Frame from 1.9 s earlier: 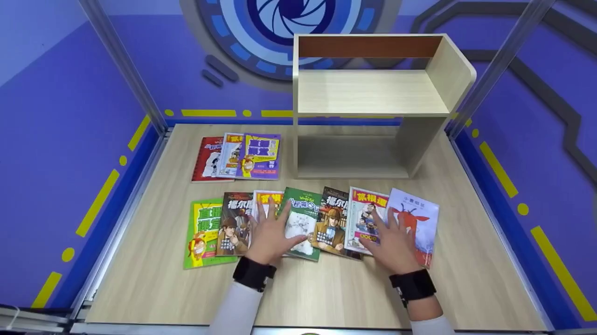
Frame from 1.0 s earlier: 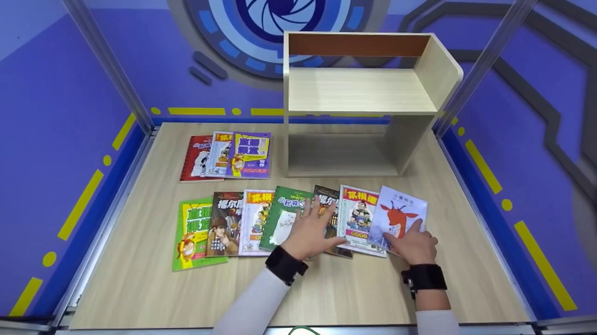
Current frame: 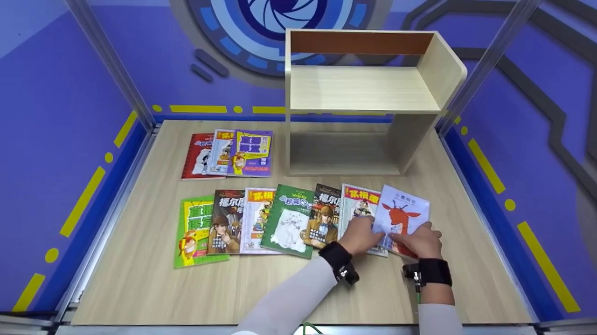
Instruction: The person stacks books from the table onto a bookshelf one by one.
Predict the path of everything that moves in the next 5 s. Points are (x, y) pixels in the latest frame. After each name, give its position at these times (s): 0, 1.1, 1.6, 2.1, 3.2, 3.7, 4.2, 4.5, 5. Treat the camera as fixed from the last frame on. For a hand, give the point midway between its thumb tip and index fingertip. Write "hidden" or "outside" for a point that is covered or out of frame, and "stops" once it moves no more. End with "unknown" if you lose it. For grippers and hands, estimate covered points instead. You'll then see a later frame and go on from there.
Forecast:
pale book with red deer cover: (400, 221) (402, 223) (399, 219) (355, 221) (339, 241) (337, 220) (342, 221) (342, 221) (340, 203)
left hand: (383, 232) (380, 232) (374, 229) (332, 201) (330, 217) (316, 205) (317, 213) (317, 214) (315, 197)
right hand: (411, 234) (421, 233) (421, 223) (376, 218) (351, 227) (375, 216) (375, 219) (376, 219) (371, 205)

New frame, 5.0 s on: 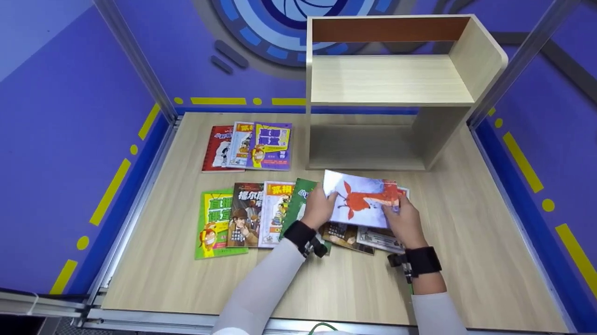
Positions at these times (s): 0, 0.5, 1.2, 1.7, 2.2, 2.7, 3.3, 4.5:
pale book with red deer cover: (361, 199) (363, 190) (363, 166) (363, 160) (363, 160) (362, 158) (360, 153) (359, 150)
left hand: (335, 193) (337, 183) (343, 174) (348, 176) (347, 174) (344, 174) (340, 169) (336, 164)
right hand: (393, 202) (391, 194) (386, 180) (388, 168) (387, 171) (386, 171) (386, 166) (394, 168)

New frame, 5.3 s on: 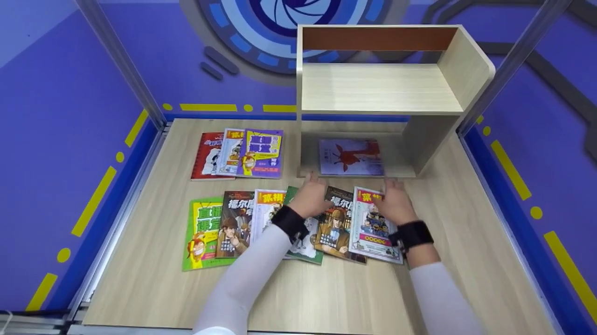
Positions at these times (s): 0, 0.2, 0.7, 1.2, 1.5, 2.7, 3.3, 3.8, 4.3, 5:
white cartoon book with red and yellow title: (376, 224) (376, 224) (376, 224) (376, 223) (376, 223) (380, 228) (371, 231) (353, 255) (354, 261) (349, 228)
left hand: (332, 194) (335, 208) (341, 234) (361, 233) (367, 230) (367, 230) (342, 208) (341, 219) (342, 230) (323, 217)
right hand: (383, 190) (384, 206) (394, 230) (398, 233) (394, 237) (404, 229) (394, 226) (370, 240) (366, 245) (381, 232)

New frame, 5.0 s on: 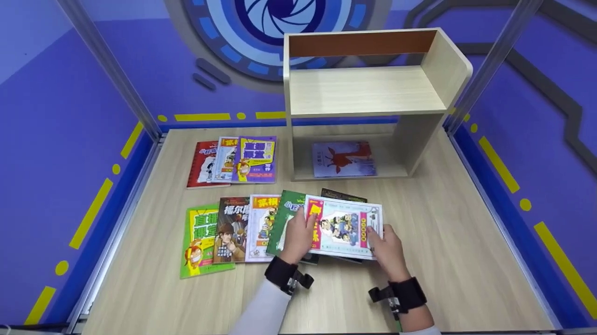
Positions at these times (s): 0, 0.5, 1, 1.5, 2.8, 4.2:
white cartoon book with red and yellow title: (343, 228) (345, 230) (343, 225) (336, 219) (347, 172) (344, 165)
left hand: (317, 218) (318, 223) (315, 216) (312, 213) (330, 180) (328, 177)
right hand: (374, 231) (375, 231) (378, 223) (366, 226) (369, 179) (369, 179)

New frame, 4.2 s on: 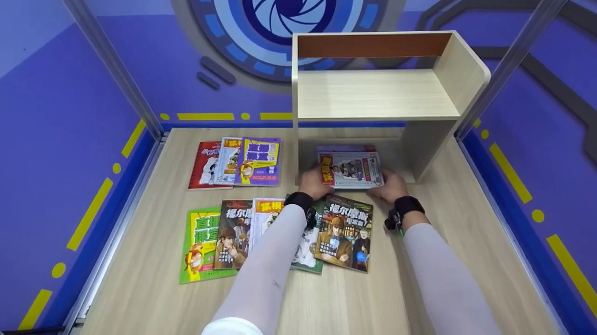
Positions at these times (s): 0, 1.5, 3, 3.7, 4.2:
dark Sherlock Holmes comic book: (343, 233) (343, 233) (343, 233) (343, 233) (351, 242)
left hand: (333, 181) (332, 177) (325, 188) (329, 222) (333, 225)
right hand: (375, 184) (377, 179) (389, 198) (367, 229) (368, 232)

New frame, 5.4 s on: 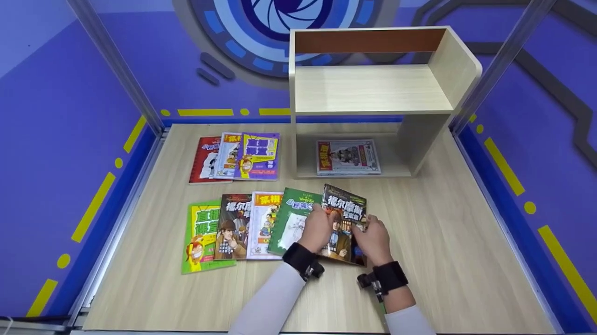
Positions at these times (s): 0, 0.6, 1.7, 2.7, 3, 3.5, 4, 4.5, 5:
dark Sherlock Holmes comic book: (342, 224) (349, 230) (342, 248) (351, 222) (353, 215) (350, 207) (349, 186) (349, 168) (350, 170)
left hand: (332, 215) (336, 222) (334, 218) (322, 212) (324, 208) (328, 208) (327, 194) (329, 175) (331, 179)
right hand: (364, 223) (369, 224) (359, 224) (379, 222) (386, 217) (377, 216) (374, 199) (373, 179) (377, 180)

